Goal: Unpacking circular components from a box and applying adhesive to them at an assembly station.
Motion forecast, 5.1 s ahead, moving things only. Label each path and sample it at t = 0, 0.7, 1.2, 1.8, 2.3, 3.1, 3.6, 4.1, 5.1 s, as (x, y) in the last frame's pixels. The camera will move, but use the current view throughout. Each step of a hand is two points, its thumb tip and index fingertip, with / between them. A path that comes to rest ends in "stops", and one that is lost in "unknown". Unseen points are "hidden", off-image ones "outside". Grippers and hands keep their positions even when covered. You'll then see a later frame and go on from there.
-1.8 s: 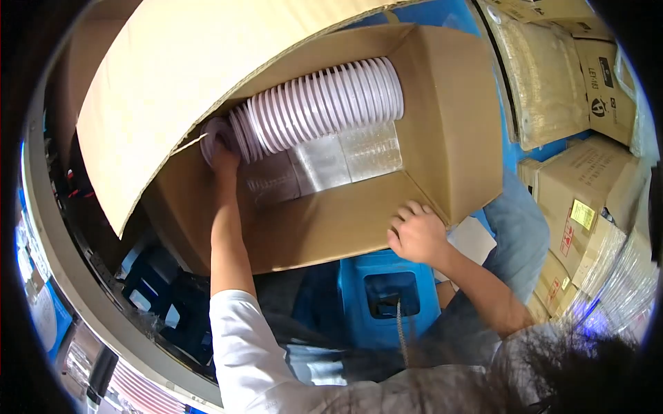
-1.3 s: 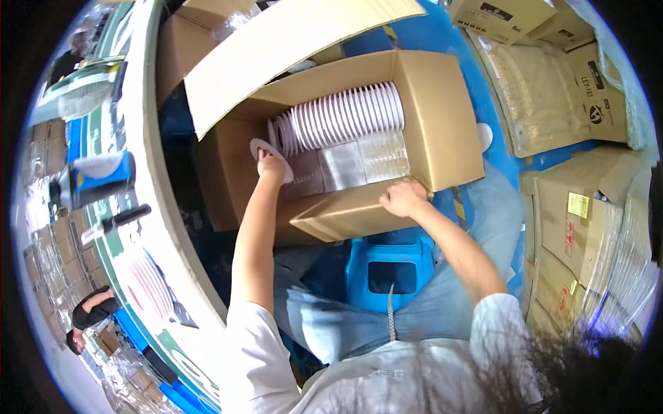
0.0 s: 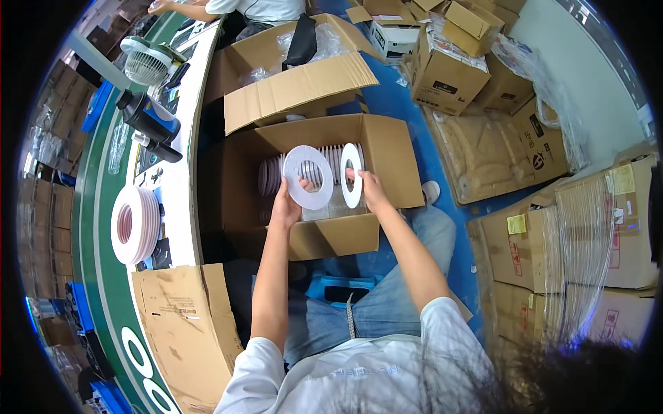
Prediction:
white flat ring: (308, 177) (302, 172) (296, 169) (293, 173) (286, 163) (289, 165) (280, 164) (287, 158) (269, 137)
white flat ring: (351, 176) (354, 173) (348, 154) (359, 147) (336, 122) (323, 138) (305, 147) (324, 129) (328, 156)
left hand: (283, 178)/(302, 178) (283, 168)/(297, 170) (281, 164)/(294, 168) (289, 161)/(295, 171) (286, 177)/(282, 173) (288, 171)/(284, 169) (279, 172)/(277, 169) (281, 169)/(277, 167) (268, 157)/(260, 156)
right hand: (358, 171)/(347, 172) (363, 168)/(352, 169) (358, 159)/(353, 154) (361, 151)/(361, 150) (324, 150)/(330, 147) (317, 160)/(321, 153) (300, 171)/(304, 162) (303, 166)/(308, 158) (326, 174)/(330, 173)

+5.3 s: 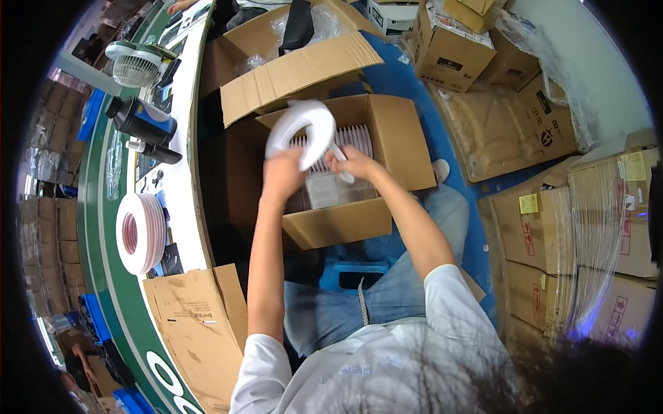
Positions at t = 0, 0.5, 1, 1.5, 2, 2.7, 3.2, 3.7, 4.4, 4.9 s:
white flat ring: (300, 136) (311, 144) (282, 159) (338, 158) (230, 155) (142, 214) (130, 223) stops
white flat ring: (340, 161) (336, 155) (339, 152) (341, 155) (229, 153) (139, 213) (128, 223) stops
left hand: (297, 161)/(295, 157) (309, 169)/(307, 166) (285, 159)/(287, 163) (279, 156)/(322, 150) (198, 149)/(190, 140) (133, 213)/(118, 218) (163, 244)/(142, 210) (158, 246)/(126, 214) (280, 194)/(277, 193) (276, 175)/(270, 180)
right hand: (337, 172)/(336, 173) (335, 165)/(336, 166) (353, 153)/(343, 151) (369, 149)/(374, 129) (291, 178)/(294, 138) (352, 175)/(348, 176) (357, 176)/(356, 173) (356, 192)/(355, 191) (341, 205)/(350, 196) (346, 212)/(356, 210)

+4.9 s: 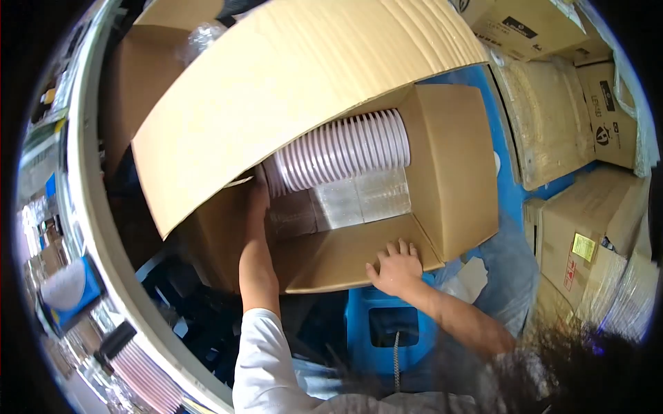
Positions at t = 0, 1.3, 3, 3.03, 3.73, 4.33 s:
white flat ring: (263, 178) (315, 238) (292, 267) (285, 268) (298, 274) (289, 247)
white flat ring: (268, 176) (388, 223) (415, 229) (405, 225) (398, 236) (359, 258)
left hand: (263, 181)/(257, 184) (268, 254)/(292, 238) (291, 270)/(295, 258) (287, 272)/(291, 260) (297, 274)/(301, 267) (281, 255)/(278, 247)
right hand: (370, 266)/(380, 251) (417, 212)/(386, 212) (396, 218)/(389, 218) (389, 216)/(385, 218) (400, 244)/(392, 235) (358, 292)/(363, 282)

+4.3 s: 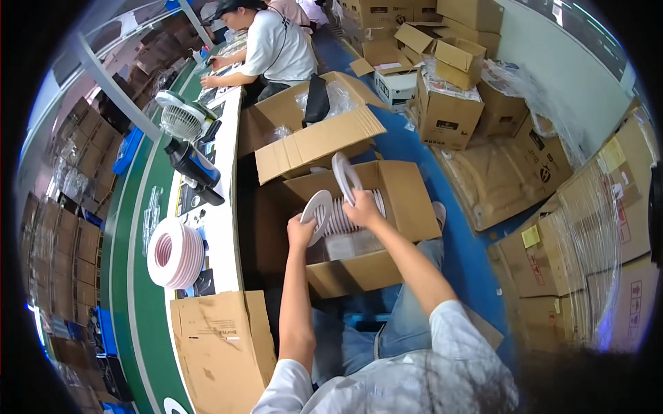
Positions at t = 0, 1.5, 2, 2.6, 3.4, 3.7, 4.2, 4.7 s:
white flat ring: (317, 216) (302, 215) (304, 207) (314, 192) (322, 202) (319, 197) (183, 207) (168, 248)
white flat ring: (347, 180) (364, 165) (351, 188) (340, 202) (330, 197) (331, 188) (200, 192) (174, 238)
left hand: (312, 218)/(311, 218) (305, 214)/(302, 214) (306, 213)/(301, 213) (317, 204)/(308, 201) (294, 201)/(316, 193) (310, 193)/(291, 185) (168, 204)/(159, 193) (163, 253)/(160, 253)
right hand: (347, 202)/(349, 202) (340, 196)/(343, 192) (337, 209)/(341, 207) (342, 215)/(345, 219) (358, 202)/(360, 188) (347, 200)/(349, 188) (344, 231)/(343, 225) (360, 260)/(366, 242)

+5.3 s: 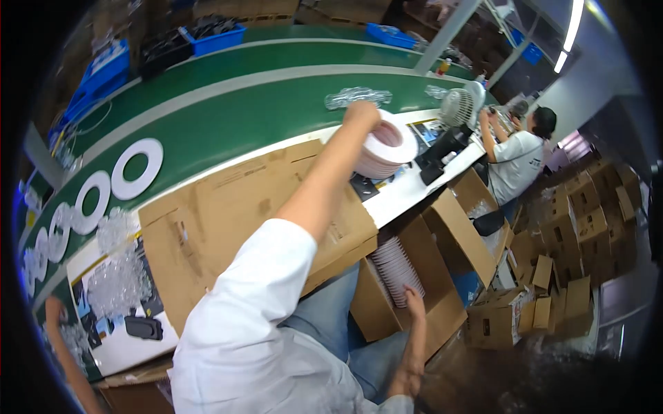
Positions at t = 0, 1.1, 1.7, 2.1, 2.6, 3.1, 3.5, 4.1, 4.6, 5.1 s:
white flat ring: (387, 135) (385, 134) (302, 131) (291, 179) (290, 186) (290, 186) (290, 186) (295, 186) (288, 196) (284, 202)
small black glue bottle: (432, 172) (432, 172) (432, 172) (432, 172) (419, 221) (442, 270) (434, 282) (424, 211) (359, 170) (365, 180)
left hand: (372, 124)/(370, 118) (389, 167)/(387, 145) (332, 168)/(317, 149) (319, 209)/(301, 190) (422, 214)/(429, 201) (437, 205)/(433, 199) (413, 179)/(414, 177) (322, 166)/(308, 154) (272, 172)/(279, 157) (266, 177)/(278, 158)
right hand: (406, 293)/(405, 287) (403, 335)/(399, 334) (416, 311)/(416, 309) (433, 183)/(450, 178) (412, 218)/(422, 213) (435, 266)/(441, 264) (430, 280)/(436, 276) (419, 220)/(428, 207) (375, 165)/(364, 164) (385, 170)/(364, 160)

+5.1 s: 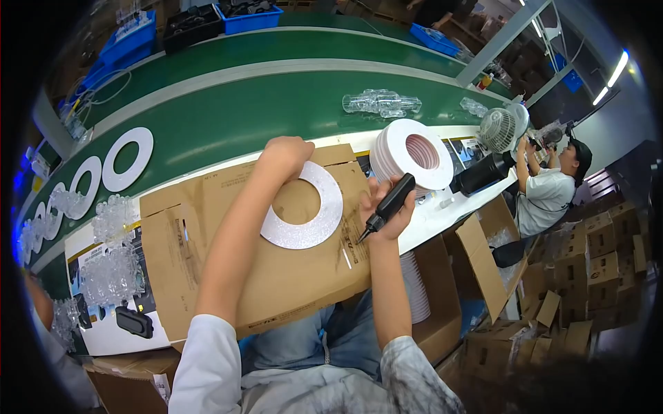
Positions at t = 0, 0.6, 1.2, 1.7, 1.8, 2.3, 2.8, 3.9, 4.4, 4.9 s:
small black glue bottle: (393, 201) (382, 192) (361, 206) (356, 204) (355, 204) (365, 205) (365, 209) (349, 186) (357, 198) (354, 195)
right hand: (416, 192)/(395, 177) (414, 192)/(384, 179) (359, 207)/(364, 201) (353, 203)/(357, 205) (352, 202)/(355, 205) (363, 203)/(368, 203) (367, 204)/(368, 208) (371, 184)/(361, 150) (403, 172)/(374, 184) (397, 167)/(370, 177)

